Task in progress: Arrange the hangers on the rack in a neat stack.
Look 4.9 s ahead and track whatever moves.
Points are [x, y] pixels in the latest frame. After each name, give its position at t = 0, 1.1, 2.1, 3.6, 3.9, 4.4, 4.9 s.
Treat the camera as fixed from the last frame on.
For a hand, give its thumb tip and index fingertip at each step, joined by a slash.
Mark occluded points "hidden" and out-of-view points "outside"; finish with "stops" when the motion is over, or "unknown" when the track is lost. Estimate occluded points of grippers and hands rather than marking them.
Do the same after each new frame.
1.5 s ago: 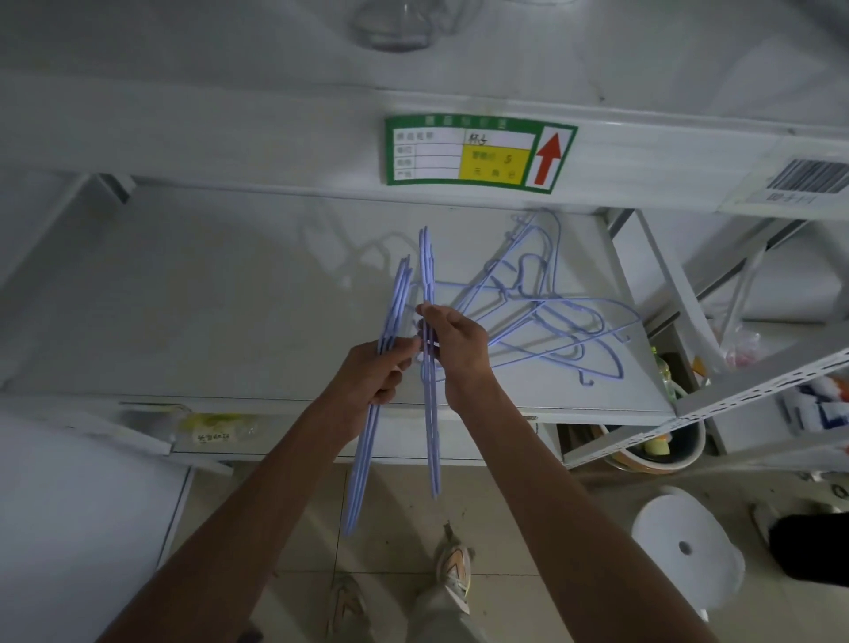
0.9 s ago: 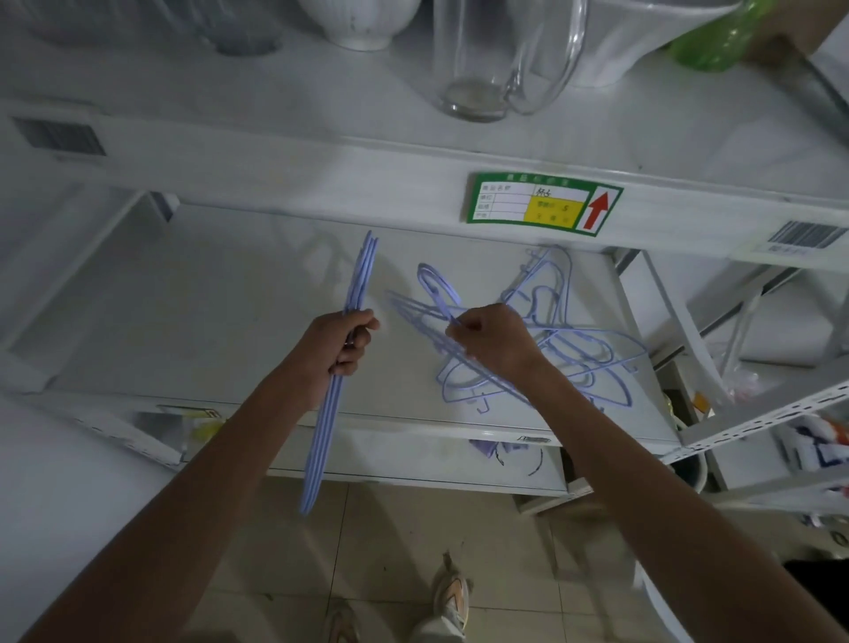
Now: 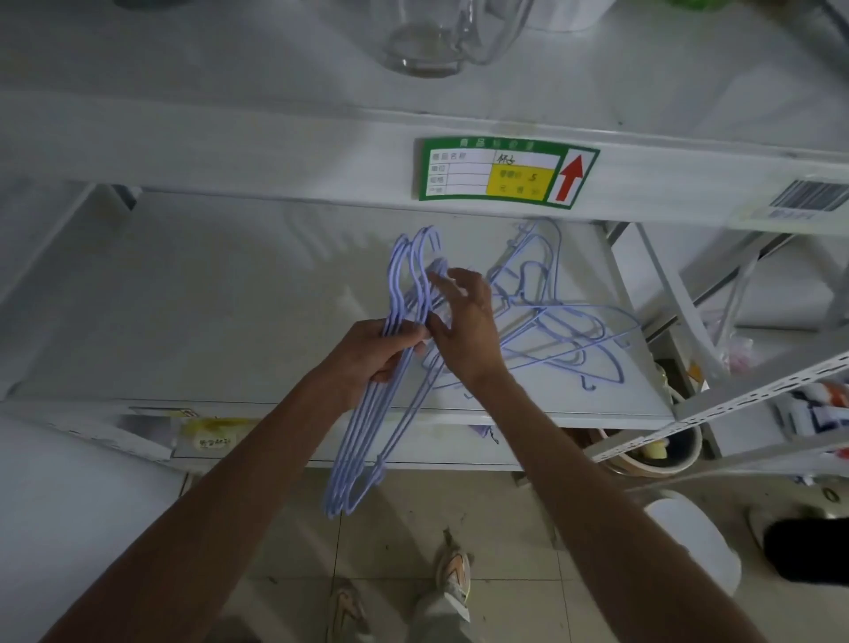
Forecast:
large bundle of lavender hangers: [377, 379] [389, 386] [374, 378] [431, 371] [437, 375] [435, 377] [421, 378]
left hand: [420, 328]/[423, 342] [411, 341]/[431, 348] [399, 325]/[419, 335] [444, 347]/[461, 354] [452, 353]/[462, 374] [451, 349]/[459, 343] [443, 351]/[449, 349]
right hand: [429, 316]/[429, 283] [409, 332]/[394, 343] [397, 325]/[383, 332] [412, 321]/[403, 326] [424, 319]/[412, 325] [420, 325]/[411, 334] [546, 337]/[530, 345]

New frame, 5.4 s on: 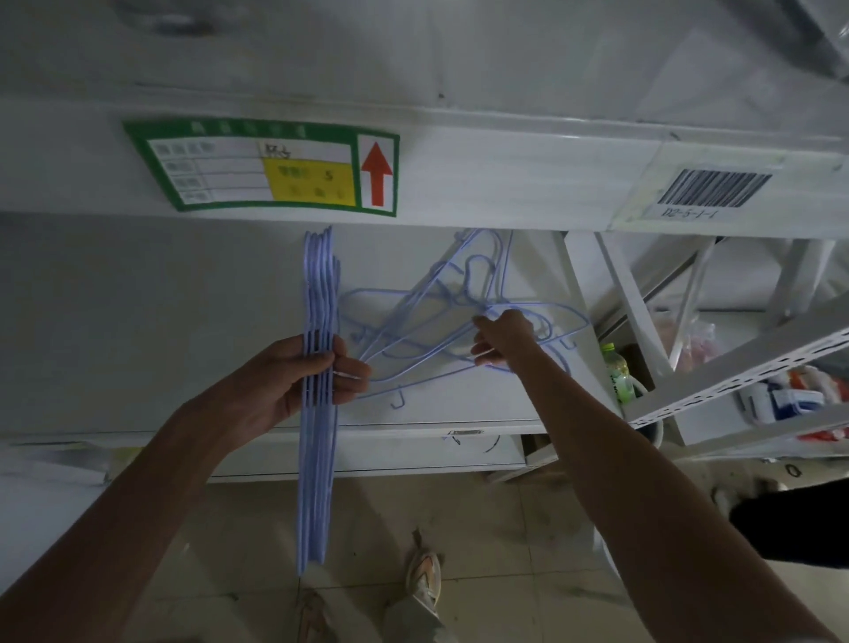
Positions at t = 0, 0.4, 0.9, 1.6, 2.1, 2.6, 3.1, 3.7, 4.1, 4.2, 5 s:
large bundle of lavender hangers: [318, 392] [321, 399] [329, 403] [320, 397] [378, 400] [423, 395] [420, 398] [399, 410] [359, 435] [358, 439] [311, 427]
lavender plastic hanger: [483, 327] [481, 329] [473, 328] [454, 350] [401, 396] [446, 399] hidden hidden hidden hidden hidden
pair of lavender hangers: [455, 288] [455, 288] [455, 288] [455, 288] [455, 288] [455, 288] [455, 288] [462, 301] [460, 313] [458, 313] [454, 288]
left hand: [330, 358]/[346, 354] [335, 364]/[352, 362] [333, 364]/[349, 358] [334, 354]/[352, 351] [390, 370]/[406, 355] [434, 356]/[443, 352] [432, 359]/[438, 360] [409, 365]/[416, 364] [372, 392]/[381, 388] [368, 395]/[379, 393] [319, 377]/[333, 370]
right hand: [474, 319]/[475, 342] [474, 295]/[474, 318] [438, 309]/[446, 305] [469, 308]/[464, 331] [397, 329]/[401, 341] [442, 339]/[431, 347] [516, 319]/[525, 307] [511, 309]/[511, 310] [500, 341]/[501, 327] [493, 332]/[486, 314] [477, 302]/[485, 302]

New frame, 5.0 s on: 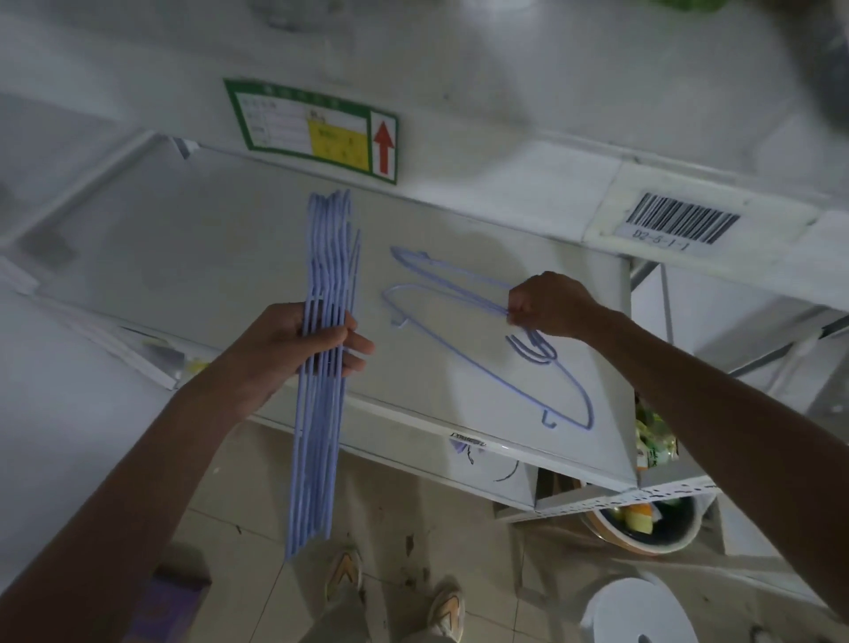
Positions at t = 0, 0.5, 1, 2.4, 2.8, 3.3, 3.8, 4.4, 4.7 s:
large bundle of lavender hangers: [322, 369] [349, 375] [404, 390] [468, 404] [459, 410] [453, 410] [457, 402] [455, 415] [450, 423]
pair of lavender hangers: [494, 300] [487, 342] [446, 387] hidden hidden hidden hidden hidden hidden
left hand: [341, 329]/[355, 329] [375, 336]/[387, 336] [431, 350]/[437, 347] [486, 382]/[505, 379] [482, 430]/[501, 412] [478, 435]/[507, 439] [485, 431]/[507, 432] [476, 385]/[487, 377] [474, 400]/[485, 391]
right hand: [511, 318]/[520, 320] [489, 288]/[479, 300] [448, 320]/[443, 330] [442, 332]/[424, 341] [438, 348]/[425, 347] [438, 355]/[423, 344] [438, 351]/[424, 344] [461, 336]/[456, 386] [471, 342]/[446, 359]

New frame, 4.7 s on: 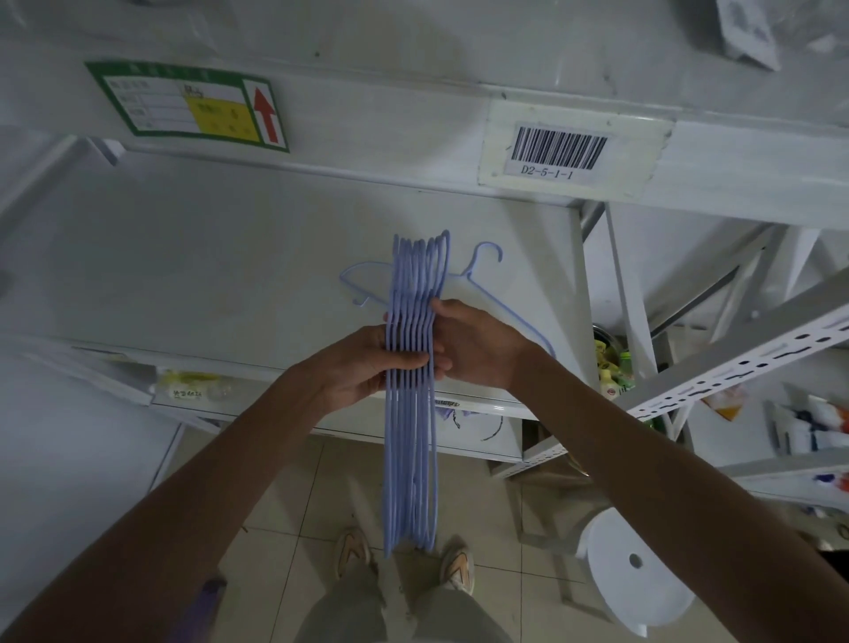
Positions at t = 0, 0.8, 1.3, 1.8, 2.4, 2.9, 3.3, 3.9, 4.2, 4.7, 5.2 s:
large bundle of lavender hangers: [411, 384] [413, 371] [381, 366] [337, 360] [274, 325] [299, 327] [336, 347] [407, 366] [421, 364] [436, 346] [393, 293]
lavender plastic hanger: [458, 300] [458, 300] [458, 300] [464, 307] [460, 309] [393, 297] [362, 339] hidden hidden hidden hidden
left hand: [430, 359]/[442, 349] [428, 335]/[438, 327] [405, 319]/[417, 322] [355, 309]/[372, 314] [292, 277]/[317, 282] [314, 279]/[337, 282] [350, 307]/[369, 301] [420, 327]/[435, 314] [467, 316]/[468, 314] [439, 301]/[448, 288] [427, 277]/[435, 276]
right hand: [419, 304]/[401, 325] [415, 300]/[402, 322] [506, 308]/[510, 300] [513, 300]/[510, 296] [430, 300]/[455, 304] [419, 289]/[416, 293] [380, 325]/[383, 334] [430, 333]/[411, 334] [444, 323]/[421, 332] [428, 357]/[437, 356] [420, 321]/[449, 297]

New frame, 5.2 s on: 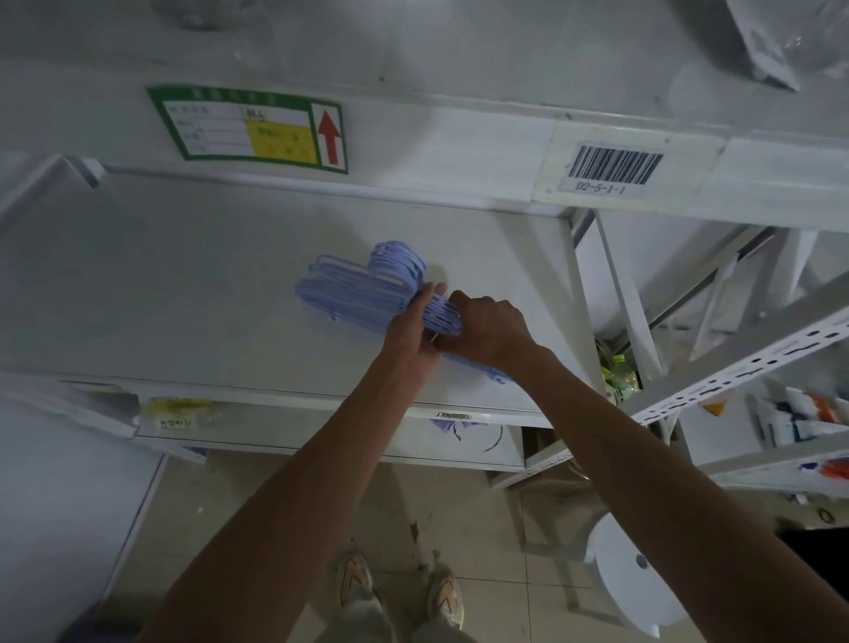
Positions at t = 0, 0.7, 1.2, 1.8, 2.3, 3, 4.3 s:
left hand: [440, 290]/[445, 289] [425, 286]/[436, 285] [373, 300]/[384, 321] [395, 268]/[400, 274] [395, 275]/[398, 283] [373, 284]/[386, 288] [375, 293]/[375, 290]
right hand: [433, 335]/[459, 310] [433, 324]/[456, 303] [435, 314]/[451, 298] [438, 311]/[453, 295] [459, 286]/[444, 306] [445, 296]/[433, 302] [424, 322]/[446, 350]

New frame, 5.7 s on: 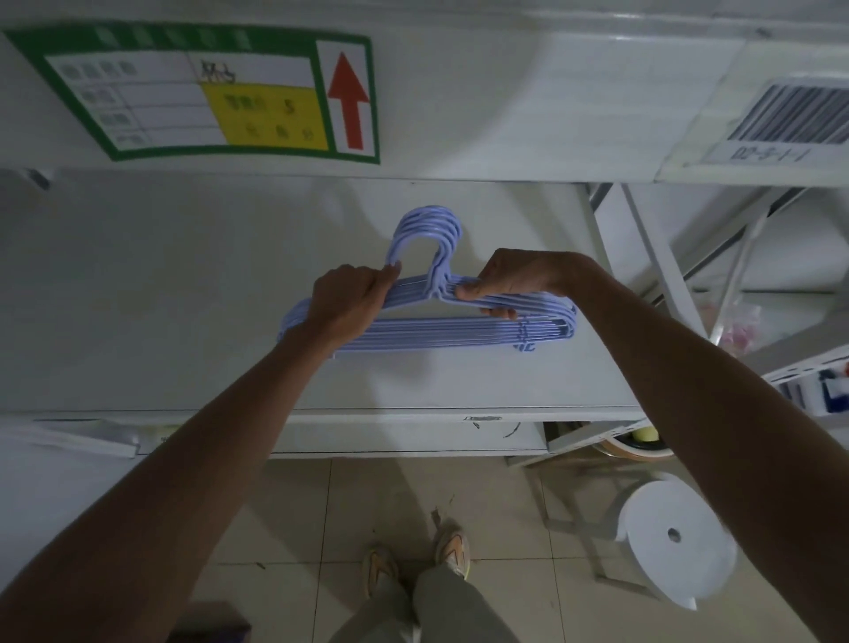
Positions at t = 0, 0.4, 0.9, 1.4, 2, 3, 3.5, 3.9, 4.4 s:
large bundle of lavender hangers: [431, 305] [432, 305] [430, 305] [431, 304] [432, 301] [286, 388] [126, 444] [59, 428] [23, 395]
left hand: [386, 271]/[378, 285] [400, 281]/[374, 292] [397, 279]/[369, 293] [398, 277]/[372, 292] [403, 288]/[370, 285] [245, 373]/[195, 414] [55, 436]/[42, 490] outside outside
right hand: [452, 289]/[498, 312] [451, 285]/[502, 294] [460, 282]/[493, 296] [473, 287]/[488, 283] [466, 285]/[496, 278] [300, 345]/[361, 340] [125, 392]/[217, 375] [60, 379]/[151, 369] [24, 339]/[105, 332]

